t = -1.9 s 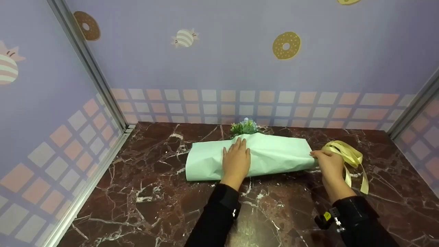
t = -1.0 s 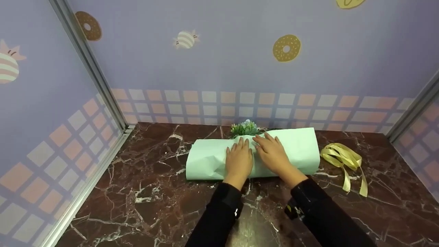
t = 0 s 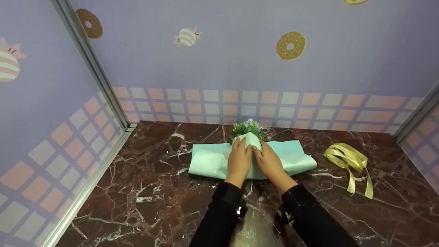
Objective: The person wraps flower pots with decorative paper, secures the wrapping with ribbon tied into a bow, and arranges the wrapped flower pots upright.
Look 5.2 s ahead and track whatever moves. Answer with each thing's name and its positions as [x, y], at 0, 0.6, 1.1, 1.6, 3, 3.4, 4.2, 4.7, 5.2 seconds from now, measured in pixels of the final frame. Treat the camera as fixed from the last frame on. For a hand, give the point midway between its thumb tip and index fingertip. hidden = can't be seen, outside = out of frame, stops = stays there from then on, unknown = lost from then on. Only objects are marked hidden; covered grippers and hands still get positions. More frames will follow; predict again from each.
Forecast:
mint green wrapping paper: [252, 158] [253, 159] [255, 162] [268, 189] [267, 200] [269, 200] [273, 203] [274, 207] [274, 209]
small potted flower plant: [247, 131] [249, 131] [252, 138] [267, 162] [262, 172] [271, 172] [270, 171] [272, 172] [273, 174]
left hand: [245, 138] [245, 139] [248, 147] [259, 172] [253, 191] [255, 189] [254, 186] [231, 182] [198, 192]
right hand: [255, 140] [254, 142] [258, 151] [269, 178] [269, 194] [270, 194] [258, 194] stops

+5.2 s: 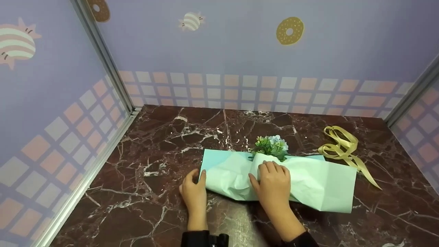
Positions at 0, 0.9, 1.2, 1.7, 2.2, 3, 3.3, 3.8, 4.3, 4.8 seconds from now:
small potted flower plant: [270, 149] [275, 149] [274, 149] [275, 148] [275, 149] [270, 148] [269, 148] [268, 148] [264, 149] [257, 150]
left hand: [201, 167] [196, 173] [187, 168] [182, 179] [205, 173] [231, 172] [234, 173] [229, 174] [232, 172] [241, 174]

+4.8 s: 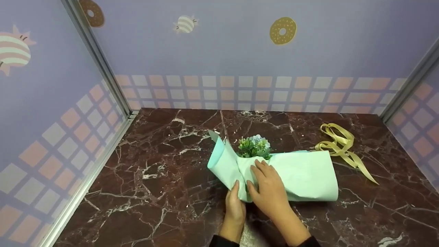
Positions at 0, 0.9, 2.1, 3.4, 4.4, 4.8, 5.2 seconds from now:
left hand: [239, 173] [251, 167] [256, 168] [257, 163] [269, 162] [265, 164] [270, 165]
right hand: [248, 170] [252, 165] [265, 161] [278, 166] [280, 169] [278, 163] [272, 168]

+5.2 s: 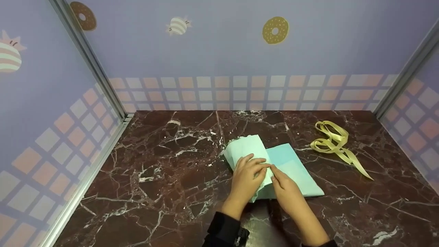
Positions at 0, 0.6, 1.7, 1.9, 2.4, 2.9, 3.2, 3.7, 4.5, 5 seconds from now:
right hand: [268, 167] [272, 171] [319, 172] [305, 169] [278, 163] [274, 168] [274, 169] [276, 167] [320, 163] [305, 173]

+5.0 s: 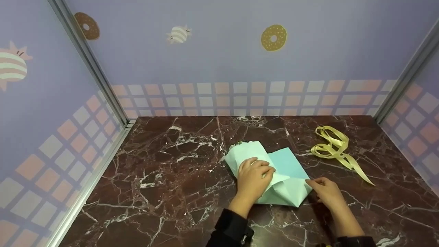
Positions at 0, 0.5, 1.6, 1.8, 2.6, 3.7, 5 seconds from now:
mint green wrapping paper: [274, 174] [274, 173] [275, 172] [274, 171] [269, 170] [268, 170] [262, 169]
left hand: [271, 167] [270, 167] [271, 168] [270, 168] [270, 168] [270, 174] [254, 149]
right hand: [305, 178] [304, 180] [305, 172] [304, 171] [289, 168] [294, 164] [269, 173]

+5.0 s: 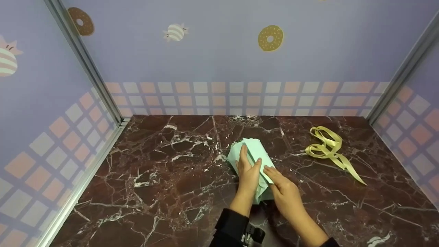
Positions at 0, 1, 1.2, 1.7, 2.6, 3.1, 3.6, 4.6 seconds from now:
mint green wrapping paper: [257, 168] [257, 169] [259, 172] [258, 172] [258, 172] [254, 162] [245, 148] [247, 149]
left hand: [250, 149] [251, 154] [250, 155] [241, 155] [238, 168] [237, 157] [232, 144] [234, 145]
right hand: [264, 172] [259, 179] [269, 163] [266, 168] [266, 170] [259, 162] [250, 149] [251, 152]

